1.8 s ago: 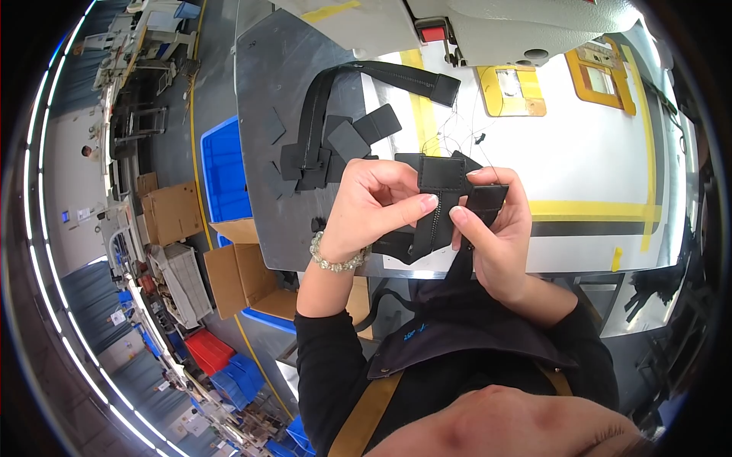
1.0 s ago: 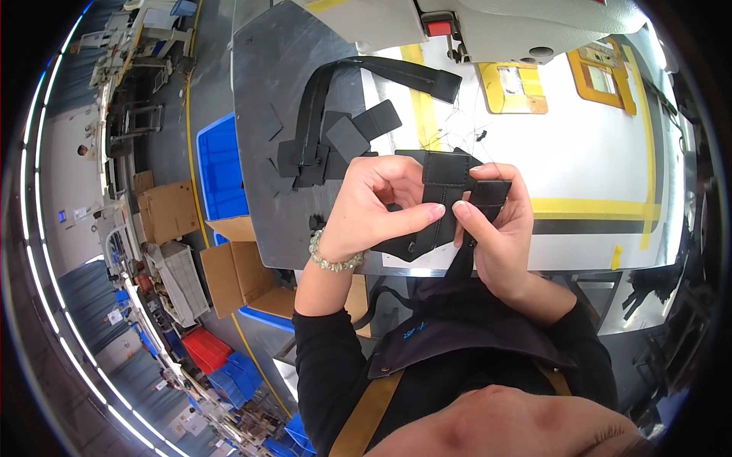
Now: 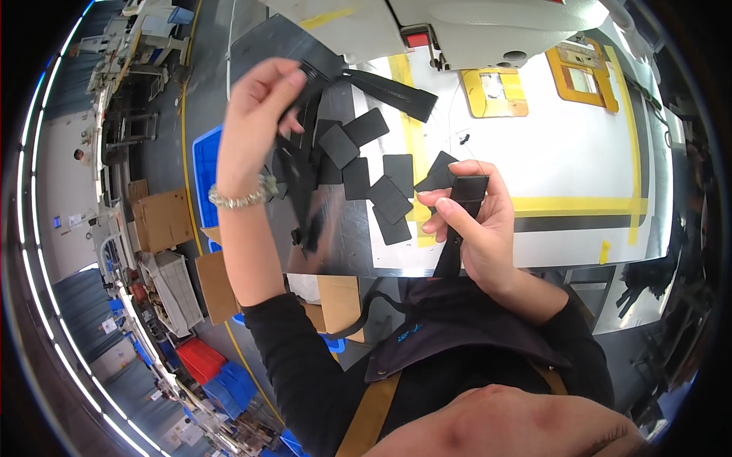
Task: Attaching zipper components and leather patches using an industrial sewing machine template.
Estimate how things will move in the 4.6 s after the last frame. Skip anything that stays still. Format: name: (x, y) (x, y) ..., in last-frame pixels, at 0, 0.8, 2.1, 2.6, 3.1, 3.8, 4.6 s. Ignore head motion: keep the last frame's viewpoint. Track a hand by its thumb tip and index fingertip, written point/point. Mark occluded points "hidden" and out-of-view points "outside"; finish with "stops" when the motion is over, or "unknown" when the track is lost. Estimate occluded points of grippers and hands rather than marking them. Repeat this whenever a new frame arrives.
black zipper with leather end tab: (291, 154) (261, 106) stops
black zipper with leather end tab: (448, 260) (450, 260) (443, 251) (444, 253) (445, 252) (394, 245) (278, 57)
left hand: (294, 73)/(296, 67) (442, 206)/(437, 183) (425, 201)/(418, 192) (426, 203)/(419, 195) (429, 195)/(424, 196) (359, 147)/(387, 147) (337, 141)/(320, 109)
right hand: (443, 204)/(452, 168) (470, 185)/(457, 141) (451, 203)/(451, 152) (453, 206)/(457, 149) (453, 208)/(460, 150) (451, 220)/(450, 164) (508, 224)/(497, 207)

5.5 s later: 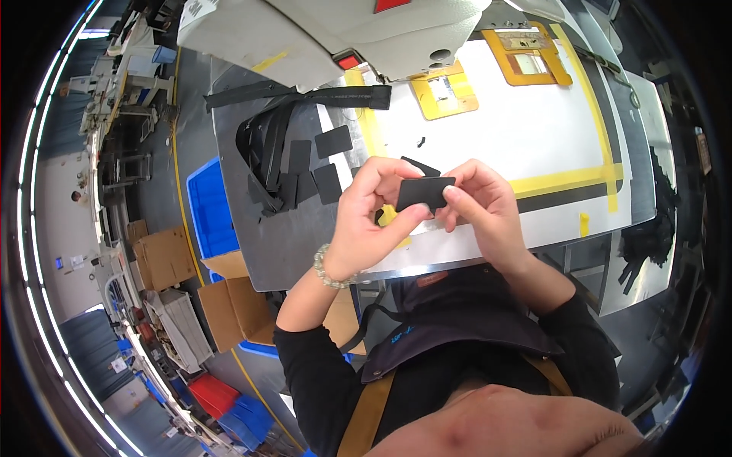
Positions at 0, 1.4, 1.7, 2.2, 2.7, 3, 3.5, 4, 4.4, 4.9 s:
black rectangular leather patch: (424, 194) (438, 198) (444, 201) (458, 212) (436, 203) (419, 202) (408, 210) (405, 192) (407, 192) (411, 190)
left hand: (419, 210)/(411, 177) (436, 217)/(429, 184) (434, 215)/(434, 190) (431, 226)/(431, 207) (417, 212)/(417, 191) (399, 221)/(403, 182) (401, 222)/(399, 191) (398, 197)/(392, 183) stops
right hand: (448, 192)/(447, 183) (439, 214)/(443, 194) (437, 212)/(439, 189) (452, 224)/(457, 198) (425, 214)/(431, 182) (418, 213)/(419, 178) (411, 218)/(419, 195) (408, 207)/(416, 186) (411, 209)/(416, 188) (413, 205)/(418, 188)

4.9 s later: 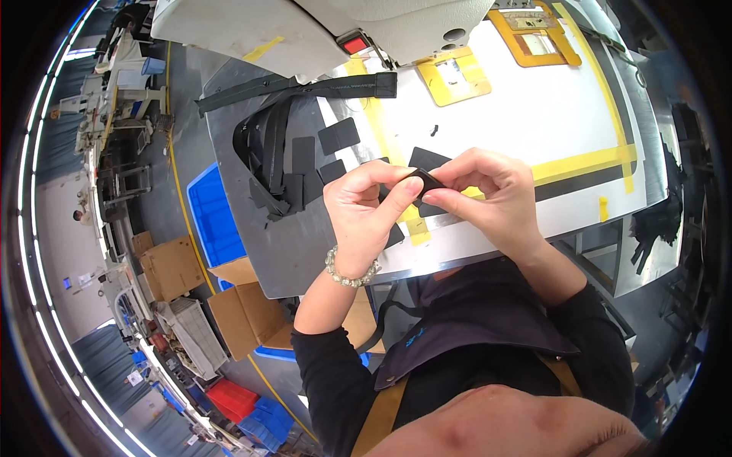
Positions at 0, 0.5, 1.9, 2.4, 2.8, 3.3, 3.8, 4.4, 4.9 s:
black rectangular leather patch: (426, 182) (432, 202) (460, 166) (463, 128) (439, 90) (443, 79) stops
left hand: (415, 186)/(410, 173) (431, 207)/(424, 183) (456, 184)/(465, 142) (472, 155)/(462, 108) (426, 113)/(439, 97) (429, 99)/(438, 85) (432, 98)/(443, 83) stops
right hand: (431, 199)/(436, 180) (442, 205)/(449, 192) (467, 190)/(465, 163) (480, 117)/(468, 103) (462, 86)/(457, 79) (477, 94)/(467, 82) (478, 108)/(464, 93) (485, 101)/(477, 89) (485, 91)/(480, 81)

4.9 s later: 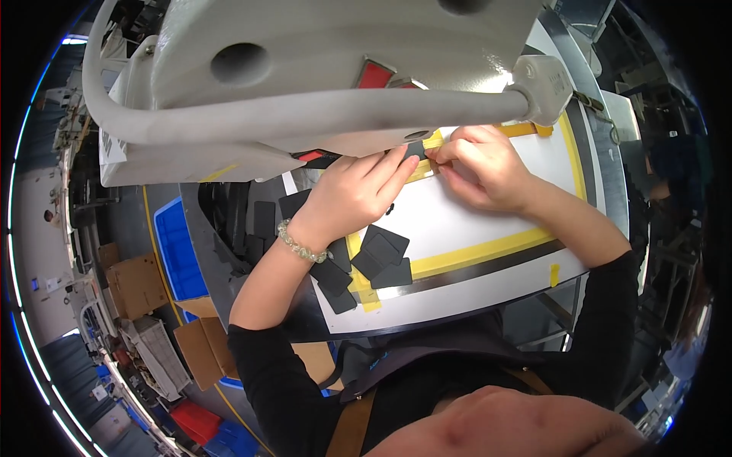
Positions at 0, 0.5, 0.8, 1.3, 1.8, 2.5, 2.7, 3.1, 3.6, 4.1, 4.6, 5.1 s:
left hand: (391, 176)/(410, 158) (389, 167)/(404, 156) (387, 167)/(400, 156) (391, 165)/(405, 155) (390, 172)/(410, 160) (386, 169)/(403, 158) (388, 171)/(402, 159) (397, 170)/(405, 161) (399, 170)/(407, 159) (398, 176)/(406, 160) (398, 188)/(409, 160) (400, 191)/(411, 161)
right hand: (449, 167)/(445, 160) (455, 142)/(450, 134) (453, 142)/(448, 133) (447, 154)/(431, 147) (457, 157)/(439, 147) (460, 149)/(453, 144) (460, 145)/(455, 142) (441, 172)/(440, 164) stops

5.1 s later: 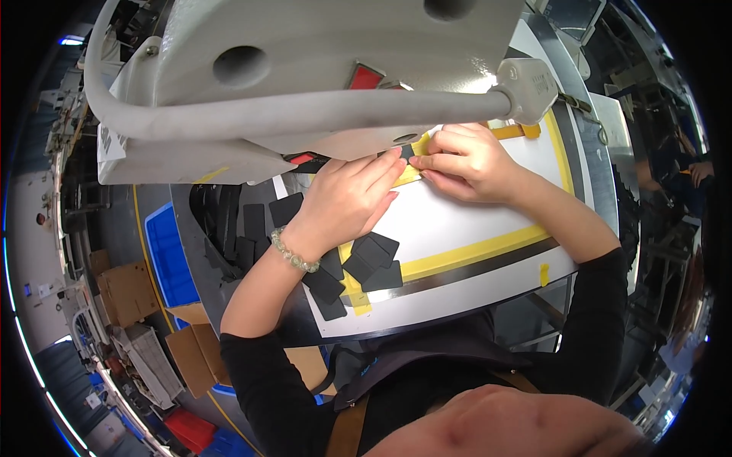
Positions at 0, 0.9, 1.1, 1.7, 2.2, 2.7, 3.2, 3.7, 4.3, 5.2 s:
left hand: (389, 194)/(400, 164) (375, 173)/(385, 157) (373, 175)/(385, 157) (376, 177)/(386, 160) (377, 177)/(388, 159) (379, 176)/(388, 160) (377, 176)/(389, 160) (379, 173)/(393, 158) (371, 170)/(368, 163) (372, 166)/(369, 174)
right hand: (430, 173)/(427, 166) (433, 170)/(429, 165) (429, 176)/(421, 167) (436, 171)/(423, 159) (435, 174)/(426, 167) (432, 174)/(426, 167) (432, 178)/(414, 170) (425, 175)/(418, 170) (408, 156)/(426, 149) (407, 164)/(411, 144)

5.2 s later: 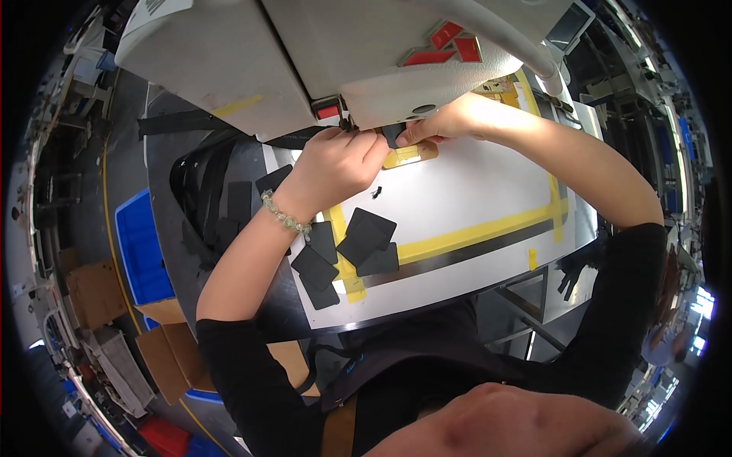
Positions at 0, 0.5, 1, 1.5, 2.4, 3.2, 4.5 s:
left hand: (368, 147)/(366, 154) (365, 146)/(365, 151) (367, 146)/(365, 152) (370, 144)/(370, 143) (371, 155)/(380, 140) stops
right hand: (403, 147)/(406, 129) (400, 144)/(428, 141) (401, 142)/(420, 140) (398, 144)/(421, 140) (435, 124)/(430, 118) (419, 152)/(400, 134) (426, 148)/(421, 135)

